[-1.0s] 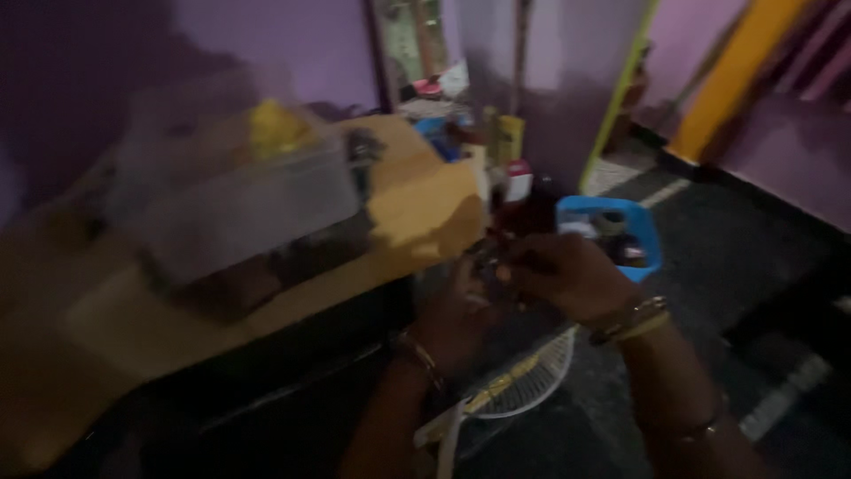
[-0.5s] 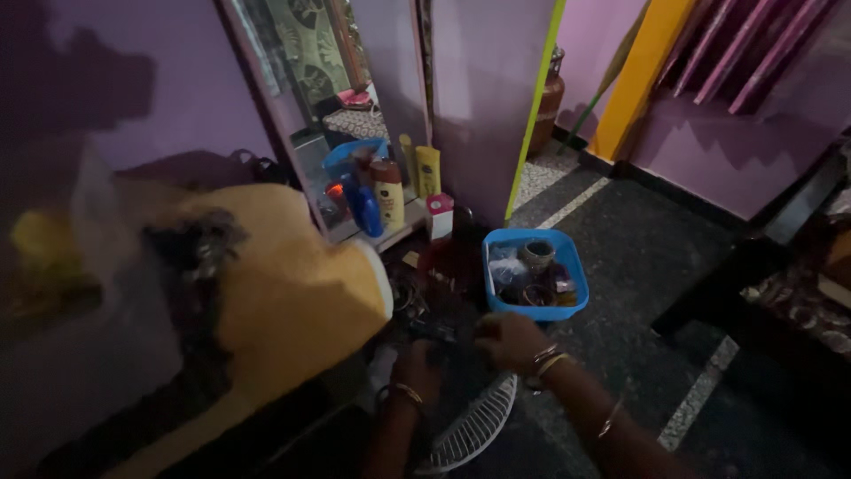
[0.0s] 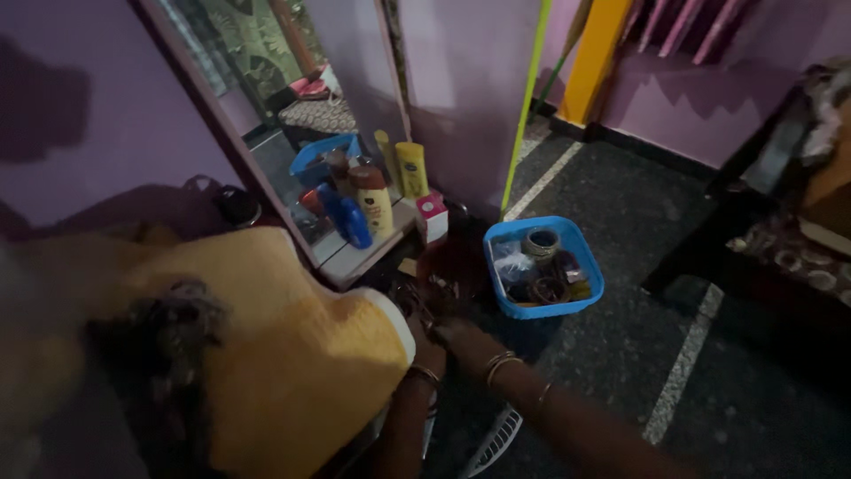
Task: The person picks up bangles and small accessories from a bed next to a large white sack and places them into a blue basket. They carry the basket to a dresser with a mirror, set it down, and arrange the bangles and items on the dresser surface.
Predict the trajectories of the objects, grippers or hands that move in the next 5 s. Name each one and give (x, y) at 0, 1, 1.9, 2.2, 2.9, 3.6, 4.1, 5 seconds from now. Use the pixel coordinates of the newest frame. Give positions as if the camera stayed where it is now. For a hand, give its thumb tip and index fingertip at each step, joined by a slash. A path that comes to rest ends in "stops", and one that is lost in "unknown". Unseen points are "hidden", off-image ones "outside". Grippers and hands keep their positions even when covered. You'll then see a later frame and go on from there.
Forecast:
bunch of bangles and small accessories: (420, 306) (452, 330) (451, 340) (444, 331) (450, 341) (461, 340) stops
left hand: (443, 321)/(433, 304) (439, 302)/(423, 277) (437, 322)/(422, 309) (441, 323)/(407, 286) (442, 330)/(432, 322) (449, 330)/(434, 332) (455, 326)/(439, 312) (451, 347)/(426, 342)
right hand: (431, 342)/(416, 322) (473, 347)/(463, 334) (482, 344)/(479, 333) (458, 327)/(459, 317) (449, 321)/(459, 306) (474, 325)/(481, 311) (458, 347)/(467, 324) (500, 338)/(501, 326)

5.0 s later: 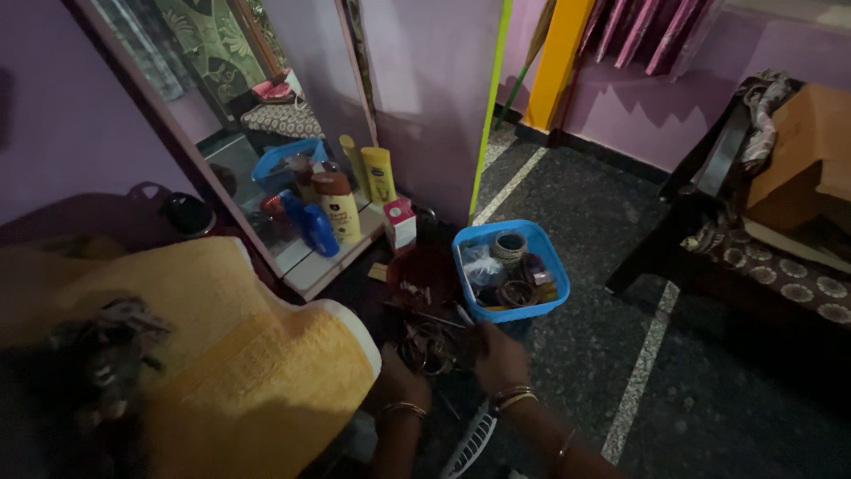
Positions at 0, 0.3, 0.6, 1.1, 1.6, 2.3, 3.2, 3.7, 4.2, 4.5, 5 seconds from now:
bunch of bangles and small accessories: (431, 341) (427, 343) (419, 349) (407, 340) (406, 336) (406, 339) (429, 315) (613, 322) outside outside outside
left hand: (422, 354)/(396, 350) (424, 365)/(376, 350) (424, 376)/(376, 357) (416, 387)/(373, 370) (405, 402)/(366, 384) (401, 405)/(370, 388) (451, 326)/(427, 307) (616, 345)/(591, 303) outside outside outside
right hand: (471, 342)/(472, 331) (455, 337)/(457, 323) (433, 342)/(446, 309) (398, 353)/(411, 320) (402, 341)/(423, 324) (409, 370)/(399, 368) (426, 328)/(416, 310) (625, 352)/(597, 312) outside outside outside

